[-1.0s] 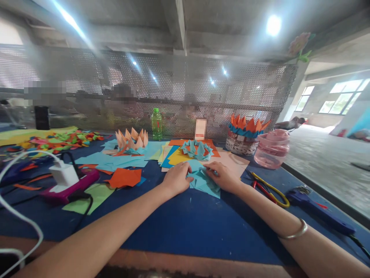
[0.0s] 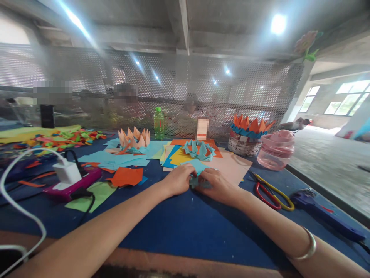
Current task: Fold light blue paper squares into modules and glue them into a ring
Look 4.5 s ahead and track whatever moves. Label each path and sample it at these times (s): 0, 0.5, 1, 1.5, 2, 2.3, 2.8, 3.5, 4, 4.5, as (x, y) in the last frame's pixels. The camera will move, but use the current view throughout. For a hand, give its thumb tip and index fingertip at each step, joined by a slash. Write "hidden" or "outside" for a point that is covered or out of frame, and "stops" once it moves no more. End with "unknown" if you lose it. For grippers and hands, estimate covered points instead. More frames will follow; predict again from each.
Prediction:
light blue folded paper module: (195, 180) (198, 173) (200, 178) stops
left hand: (189, 178)/(197, 179) (195, 180)/(199, 176) (194, 182)/(195, 185) (197, 178)/(196, 182) (200, 176)/(196, 180) (200, 176)/(195, 179) (198, 176)/(195, 178) (195, 177)/(205, 179) (192, 175)/(198, 172) (187, 177)/(197, 172)
right hand: (198, 187)/(201, 183) (206, 175)/(205, 177) (210, 180)/(206, 180) (207, 180)/(206, 182) (206, 179)/(208, 183) (206, 179)/(209, 182) (207, 180)/(207, 179) (206, 175)/(207, 178) (205, 179)/(207, 180) (205, 179)/(207, 179)

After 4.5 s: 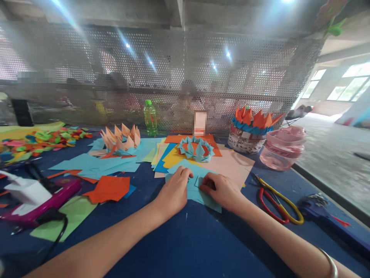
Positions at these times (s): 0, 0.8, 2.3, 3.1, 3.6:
left hand: (181, 185)/(193, 180) (204, 206)/(204, 191) (201, 205)/(197, 192) (200, 204)/(194, 198) (194, 198)/(197, 194)
right hand: (203, 187)/(204, 186) (203, 187)/(204, 187) (200, 174)/(196, 178) (200, 184)/(196, 179) (209, 197)/(198, 191)

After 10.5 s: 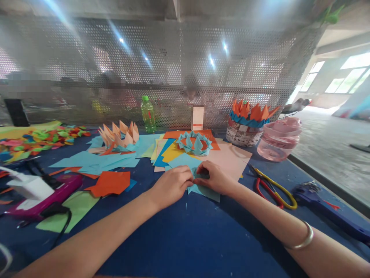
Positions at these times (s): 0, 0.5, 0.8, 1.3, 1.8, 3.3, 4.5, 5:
left hand: (192, 182)/(191, 186) (194, 197)/(191, 201) (195, 194)/(191, 198) (186, 187)/(192, 191) (192, 187)/(192, 186) (191, 184)/(186, 190) (187, 183)/(187, 184) (181, 192)/(188, 199)
right hand: (194, 181)/(198, 174) (198, 174)/(197, 170) (196, 171)/(195, 170) (203, 173)/(199, 172) (206, 185)/(199, 180) (203, 185)/(204, 188) (199, 186)/(202, 185) (199, 187)/(202, 184)

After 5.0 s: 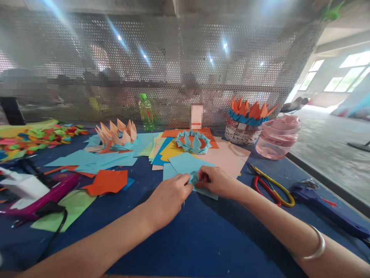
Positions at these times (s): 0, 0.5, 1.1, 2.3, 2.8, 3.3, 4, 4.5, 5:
left hand: (179, 191)/(186, 197) (179, 200)/(188, 202) (181, 196)/(186, 200) (183, 194)/(195, 194) unknown
right hand: (197, 185)/(200, 182) (197, 185)/(200, 183) (190, 177)/(189, 170) (200, 185)/(196, 184) (197, 180)/(197, 180) (195, 180)/(198, 181) (196, 179)/(199, 175) (200, 176)/(199, 175) (195, 170)/(194, 168)

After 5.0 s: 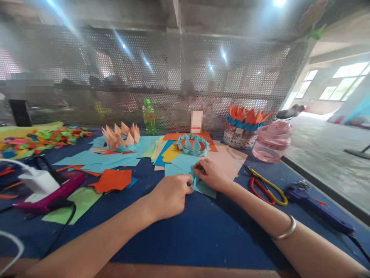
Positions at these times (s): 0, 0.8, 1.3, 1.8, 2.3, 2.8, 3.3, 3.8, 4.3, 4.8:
light blue folded paper module: (195, 177) (188, 172) (187, 171) (187, 168) (183, 168) (180, 172) (180, 173) (184, 165) stops
left hand: (185, 192)/(194, 197) (180, 170)/(187, 167) (190, 169)/(182, 177) (187, 160)/(184, 176) (191, 171)/(185, 176) (191, 172)/(188, 173) (181, 156)/(184, 164) (174, 153)/(183, 155) (186, 167)/(187, 164) (178, 153)/(184, 164)
right hand: (195, 171)/(195, 169) (190, 175)/(195, 176) (187, 177)/(192, 182) (185, 178)/(192, 186) (183, 182)/(188, 190) (181, 188)/(186, 196) (184, 184)/(187, 192) (186, 178)/(192, 185) (187, 179)/(188, 189) (184, 181)/(187, 187)

